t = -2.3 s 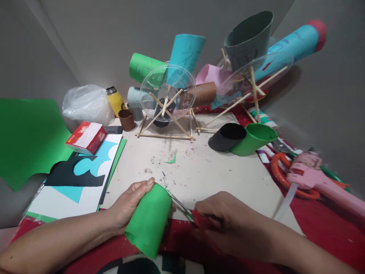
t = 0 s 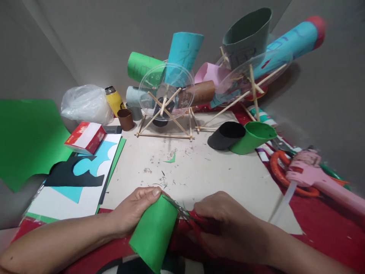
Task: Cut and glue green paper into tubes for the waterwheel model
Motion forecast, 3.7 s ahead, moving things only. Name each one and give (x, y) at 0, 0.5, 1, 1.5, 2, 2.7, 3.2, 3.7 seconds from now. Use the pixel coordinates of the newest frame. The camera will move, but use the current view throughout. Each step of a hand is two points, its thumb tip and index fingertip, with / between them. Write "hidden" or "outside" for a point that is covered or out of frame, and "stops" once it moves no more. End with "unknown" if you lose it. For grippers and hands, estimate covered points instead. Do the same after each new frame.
green paper tube: (154, 232) (153, 232) (154, 234) (153, 234) (153, 233) (150, 223) (151, 224) (152, 225)
left hand: (164, 188)/(173, 207) (164, 189)/(173, 207) (164, 190)/(175, 208) (163, 190)/(175, 208) (161, 190)/(166, 211) (157, 186)/(168, 198) (158, 185)/(169, 203) (161, 187)/(173, 205)
right hand: (197, 229)/(210, 236) (197, 230)/(211, 237) (200, 233)/(211, 237) (205, 234)/(218, 235) (204, 228)/(217, 234) (204, 225)/(213, 236) stops

